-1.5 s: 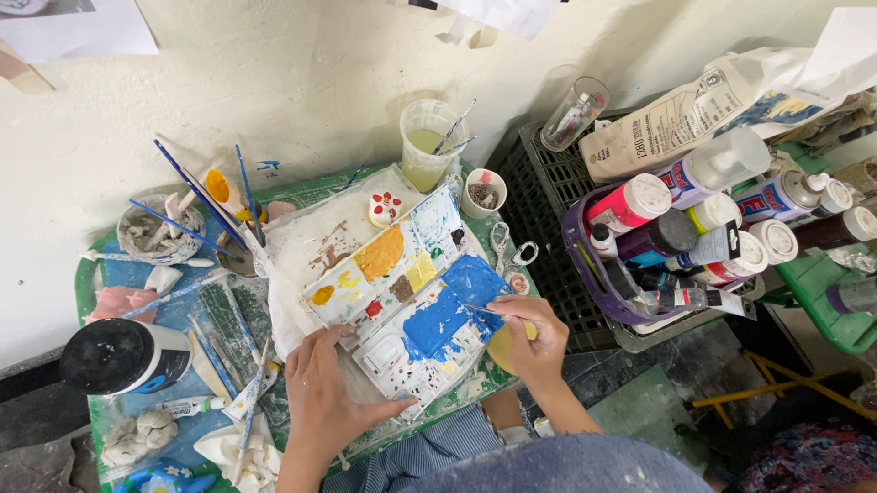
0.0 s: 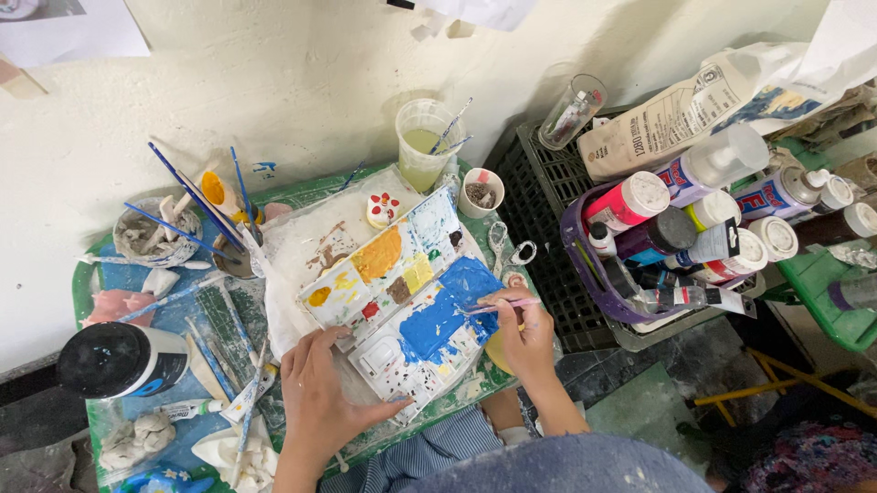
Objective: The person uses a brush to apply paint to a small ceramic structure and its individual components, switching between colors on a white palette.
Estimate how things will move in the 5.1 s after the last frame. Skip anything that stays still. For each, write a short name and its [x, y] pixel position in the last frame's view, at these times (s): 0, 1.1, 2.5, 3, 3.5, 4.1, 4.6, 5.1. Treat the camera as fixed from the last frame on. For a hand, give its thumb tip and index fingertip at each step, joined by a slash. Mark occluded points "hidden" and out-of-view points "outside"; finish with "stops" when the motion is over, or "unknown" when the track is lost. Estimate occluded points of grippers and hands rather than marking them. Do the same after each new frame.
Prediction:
thin pink-handled tool: [499, 307] [483, 318] [489, 317] [488, 320] [484, 327] [484, 321] [509, 331] [401, 441]
left hand: [402, 400]/[341, 331] [401, 400]/[341, 332] [405, 399]/[342, 332] [404, 399]/[342, 332] [405, 399]/[342, 332] [404, 400]/[342, 333] [385, 390]/[329, 330] outside
right hand: [500, 302]/[495, 301] [489, 310]/[477, 312] [490, 312]/[482, 310] [485, 315]/[478, 318] [482, 320]/[475, 320] [484, 316]/[473, 316] [508, 331]/[504, 326] [399, 447]/[396, 441]

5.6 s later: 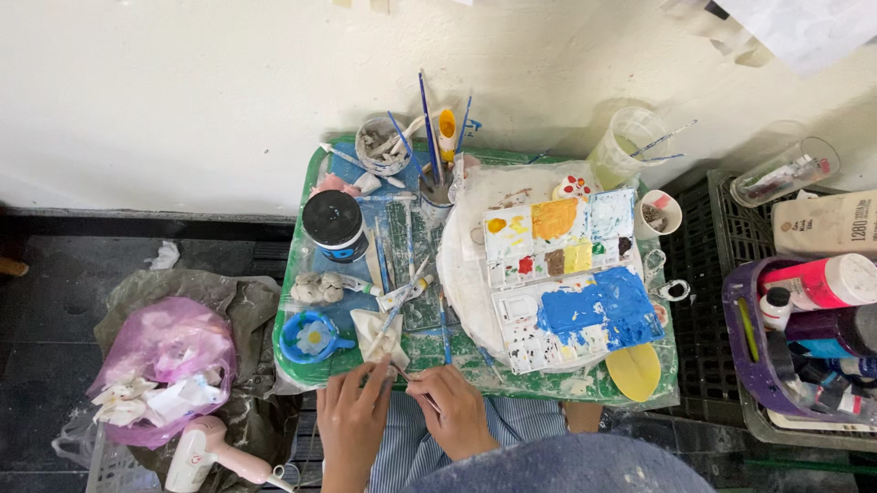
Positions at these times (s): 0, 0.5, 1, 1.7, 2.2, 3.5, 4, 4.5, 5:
thin pink-handled tool: [418, 390] [433, 388] [427, 382] [493, 403] [494, 405] [629, 331] [628, 330] [642, 325] [643, 303]
left hand: [387, 383]/[382, 359] [390, 382]/[386, 363] [400, 392]/[390, 363] [382, 385]/[380, 370] [378, 378]/[373, 361] [522, 364]/[492, 301] stops
right hand: [412, 394]/[417, 387] [426, 388]/[435, 381] [416, 386]/[425, 379] [494, 402]/[496, 393] [492, 405]/[493, 397] [627, 336]/[627, 325] [636, 331]/[625, 319] [644, 325]/[636, 315] [651, 306]/[639, 296]

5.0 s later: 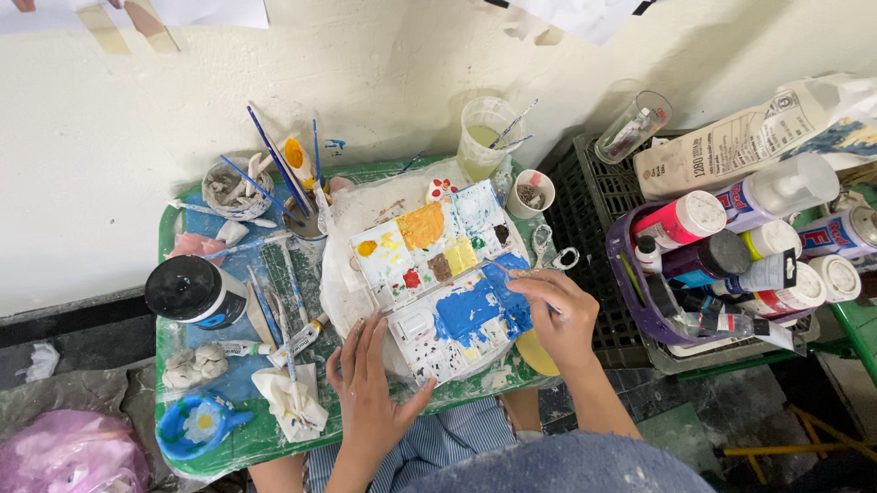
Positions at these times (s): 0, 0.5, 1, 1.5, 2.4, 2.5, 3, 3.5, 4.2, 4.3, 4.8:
thin pink-handled tool: [522, 285] [531, 307] [521, 304] [540, 291] [530, 298] [528, 300] [532, 299] [529, 303] [527, 309] stops
right hand: [530, 286]/[516, 281] [523, 307]/[518, 293] [529, 308]/[504, 304] [536, 292]/[536, 274] [534, 297]/[533, 293] [534, 297]/[533, 292] [533, 302]/[532, 296] [530, 305]/[530, 300] stops

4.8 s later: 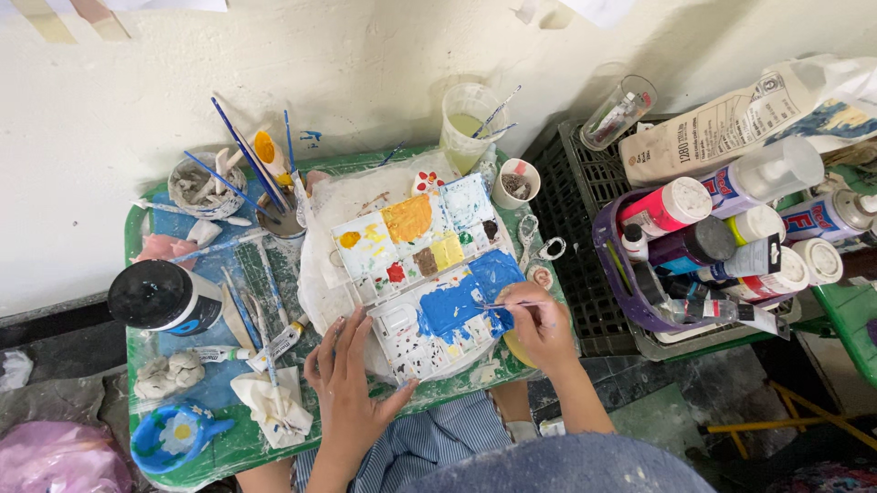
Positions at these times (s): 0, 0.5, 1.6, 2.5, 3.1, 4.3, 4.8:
thin pink-handled tool: [510, 305] [513, 300] [521, 297] [483, 290] [344, 443] [390, 439] [519, 303]
left hand: [415, 383]/[364, 322] [415, 383]/[363, 320] [414, 382]/[363, 322] [411, 379]/[363, 321] [262, 458]/[251, 443] [291, 449]/[281, 431] [289, 438]/[282, 429]
right hand: [513, 306]/[510, 299] [513, 302]/[512, 299] [519, 297]/[520, 294] [487, 292]/[485, 284] [345, 447]/[339, 437] [419, 417]/[398, 413] [510, 306]/[520, 297]

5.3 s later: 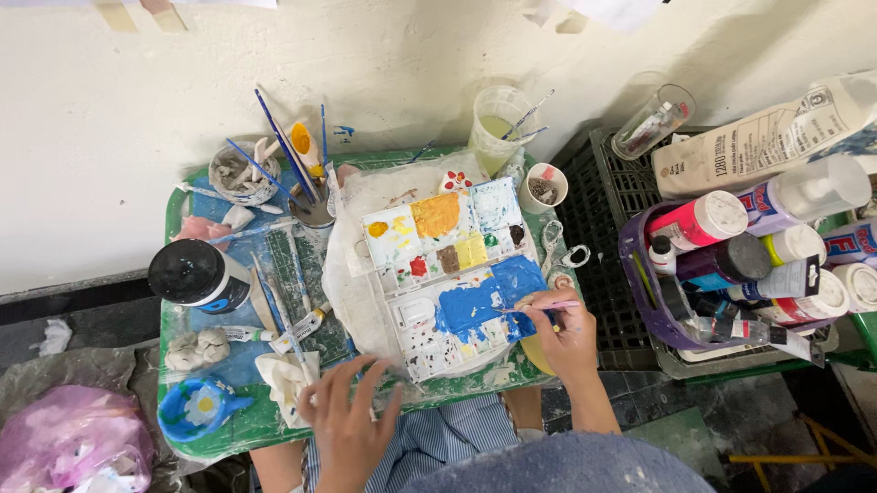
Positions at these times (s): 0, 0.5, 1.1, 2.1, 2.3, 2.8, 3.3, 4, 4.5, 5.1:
thin pink-handled tool: [540, 308] [526, 316] [507, 330] [509, 329] [503, 333] [494, 332] [486, 330] [499, 333] [502, 328] [499, 341]
small ceramic strawberry cake: [455, 182] [472, 184] [491, 196] stops
left hand: [396, 387]/[381, 366] [424, 385]/[387, 332] [397, 359]/[363, 315] [389, 358]/[356, 310] stops
right hand: [529, 311]/[539, 307] [519, 317]/[530, 313] [503, 336]/[504, 334] [498, 335]/[507, 327] [492, 337]/[499, 335] [481, 336]/[491, 333] [479, 335]/[486, 334] [492, 337]/[504, 338] [497, 334]/[509, 332] [490, 341]/[500, 348]

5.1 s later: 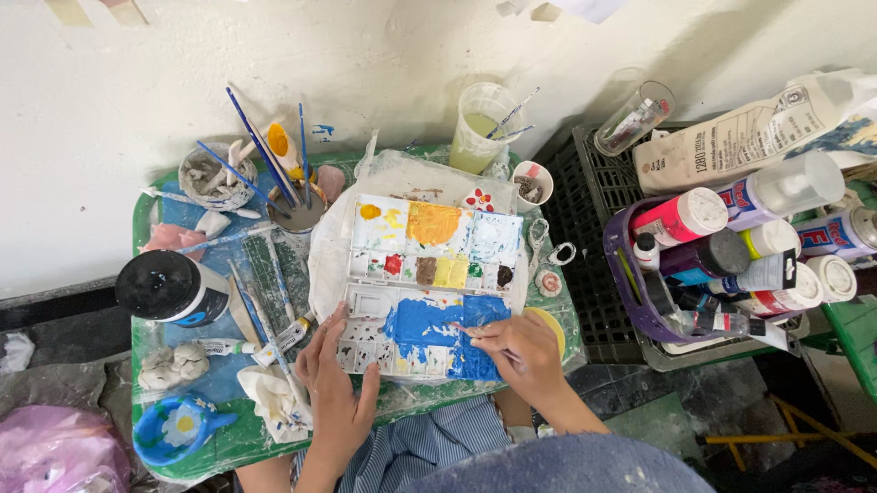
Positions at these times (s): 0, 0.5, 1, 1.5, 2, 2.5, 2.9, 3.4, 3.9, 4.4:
thin pink-handled tool: [486, 341] [494, 338] [489, 340] [491, 342] [494, 352] [477, 357] [471, 348] [498, 350] [490, 352] [484, 355]
right hand: [478, 342]/[487, 348] [487, 343]/[496, 343] [479, 345]/[493, 346] [479, 344]/[493, 346] [480, 350]/[495, 355] [469, 355]/[482, 358] [459, 345]/[475, 347] [485, 354]/[499, 349] [485, 360]/[492, 359] [477, 357]/[489, 360]

